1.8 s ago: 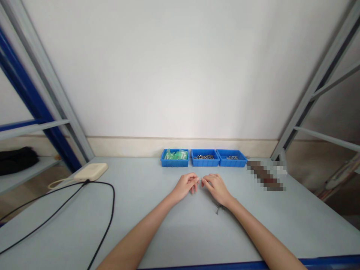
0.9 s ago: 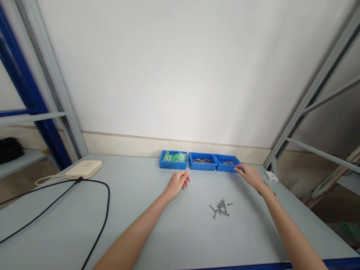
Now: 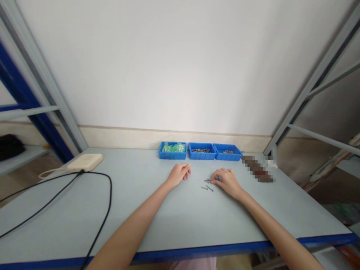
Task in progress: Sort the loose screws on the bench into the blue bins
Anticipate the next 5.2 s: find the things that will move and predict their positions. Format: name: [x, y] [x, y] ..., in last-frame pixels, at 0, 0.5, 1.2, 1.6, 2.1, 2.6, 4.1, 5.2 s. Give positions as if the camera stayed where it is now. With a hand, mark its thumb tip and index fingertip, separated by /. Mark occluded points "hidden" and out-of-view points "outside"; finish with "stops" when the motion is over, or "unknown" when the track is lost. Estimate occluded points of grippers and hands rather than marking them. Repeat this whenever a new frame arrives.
small metal screw: [210, 180] [198, 172] [198, 170] [198, 172] [198, 171] [199, 172] hidden hidden
small metal screw: hidden hidden hidden hidden hidden hidden [213, 183] [199, 173]
left hand: [190, 165]/[190, 174] [198, 170]/[196, 176] [197, 169]/[193, 178] [198, 170]/[193, 177] [199, 171]/[195, 175] [198, 170]/[194, 177] [196, 168]/[196, 177] [199, 171]/[196, 175]
right hand: [211, 181]/[213, 182] [198, 172]/[199, 173] [200, 171]/[198, 175] [200, 171]/[198, 176] [199, 172]/[199, 175] [200, 170]/[199, 180] [213, 184]/[213, 186] [199, 172]/[200, 177]

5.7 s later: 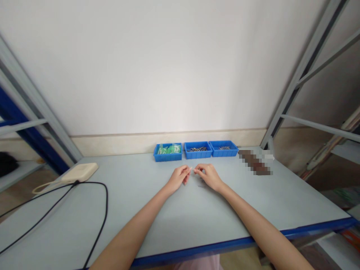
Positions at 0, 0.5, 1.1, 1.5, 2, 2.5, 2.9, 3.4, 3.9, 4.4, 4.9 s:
short metal screw: [223, 192] [223, 192] [223, 192] [222, 189] [193, 166] [195, 169] [196, 167] [196, 168] hidden hidden hidden
small metal screw: hidden hidden [216, 176] [216, 176] [216, 176] [216, 176] [216, 176] [216, 176] [216, 176] [216, 178] [191, 167]
right hand: [194, 170]/[194, 174] [195, 171]/[194, 174] [225, 150]/[229, 146] [224, 188]/[226, 187] [190, 169]/[191, 170] [193, 172]/[193, 174] [194, 170]/[195, 175] [194, 171]/[193, 174] [220, 145]/[222, 140] [216, 179]/[218, 179] [191, 165]/[193, 168]

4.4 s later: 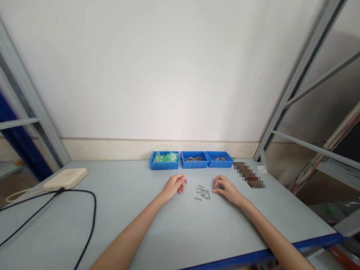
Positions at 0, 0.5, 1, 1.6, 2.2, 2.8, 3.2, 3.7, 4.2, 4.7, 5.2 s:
small metal screw: [213, 191] [190, 178] [190, 182] [192, 188] [191, 184] [192, 182] [193, 182] [193, 181] hidden hidden hidden
small metal screw: hidden hidden hidden hidden hidden hidden hidden hidden [209, 195] [208, 195] [188, 182]
left hand: [186, 177]/[186, 185] [191, 181]/[191, 189] [193, 188]/[192, 192] [193, 193]/[193, 197] [190, 180]/[187, 188] [191, 182]/[189, 187] [192, 182]/[190, 185] [192, 181]/[190, 186] [186, 174]/[186, 185] [187, 177]/[187, 187] [189, 179]/[189, 187]
right hand: [213, 191]/[215, 192] [189, 176]/[190, 179] [191, 181]/[188, 178] [193, 186]/[192, 187] [193, 184]/[191, 188] [193, 182]/[192, 185] [193, 182]/[193, 182] [193, 183]/[192, 183] [221, 156]/[222, 152] [208, 197]/[209, 198] [188, 183]/[189, 184]

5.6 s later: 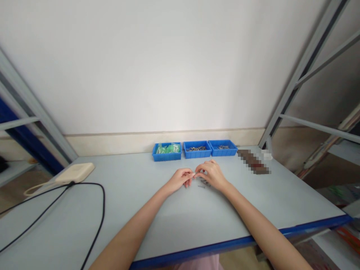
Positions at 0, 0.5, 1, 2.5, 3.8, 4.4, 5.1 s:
small metal screw: hidden hidden hidden [208, 178] [194, 172] [195, 170] hidden
left hand: [196, 174]/[194, 180] [195, 172]/[192, 179] [193, 169]/[190, 179] [189, 167]/[190, 177] [193, 168]/[191, 176] [194, 171]/[193, 176] [190, 165]/[192, 170]
right hand: [195, 176]/[197, 173] [195, 172]/[195, 176] [195, 172]/[196, 179] [210, 178]/[211, 179] [194, 172]/[195, 177] [196, 170]/[195, 173] [204, 160]/[205, 163]

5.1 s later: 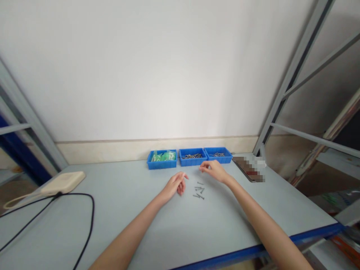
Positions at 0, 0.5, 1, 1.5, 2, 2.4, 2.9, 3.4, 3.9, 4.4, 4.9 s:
small metal screw: [200, 183] [199, 182] [189, 180] [190, 180] [190, 180] [190, 181] [203, 156] hidden hidden hidden hidden
small metal screw: hidden hidden hidden hidden hidden hidden [198, 188] [196, 186] [197, 187] [191, 184] [192, 183]
left hand: [185, 173]/[188, 178] [186, 174]/[188, 183] [189, 179]/[187, 186] [189, 179]/[187, 189] [189, 179]/[187, 186] [189, 178]/[186, 187] [184, 172]/[186, 182] [185, 174]/[186, 184] [187, 177]/[187, 185] [191, 183]/[190, 189] [192, 184]/[191, 188]
right hand: [200, 167]/[200, 171] [200, 182]/[200, 180] [189, 180]/[189, 181] [191, 179]/[192, 187] [191, 180]/[191, 185] [191, 181]/[193, 187] [204, 156]/[204, 162] [196, 186]/[199, 186] [199, 186]/[200, 186] [193, 184]/[192, 183] [192, 183]/[193, 183]

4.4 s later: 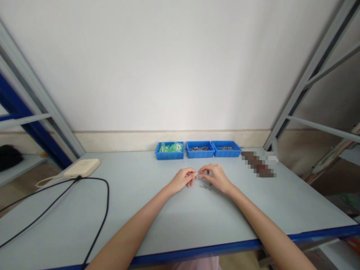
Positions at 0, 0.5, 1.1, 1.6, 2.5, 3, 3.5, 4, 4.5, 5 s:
small metal screw: hidden hidden hidden hidden [211, 185] [205, 180] [199, 173] stops
left hand: [198, 174]/[197, 180] [199, 176]/[197, 179] [199, 174]/[197, 179] [198, 172]/[197, 177] [188, 164]/[193, 169] [191, 166]/[193, 176] [192, 168]/[194, 174] [196, 172]/[196, 175] [195, 171]/[193, 179] [197, 171]/[194, 180]
right hand: [200, 176]/[199, 174] [199, 174]/[200, 175] [200, 174]/[200, 174] [201, 171]/[200, 174] [218, 162]/[215, 155] [208, 178]/[210, 180] [204, 171]/[205, 174] [199, 173]/[199, 176] stops

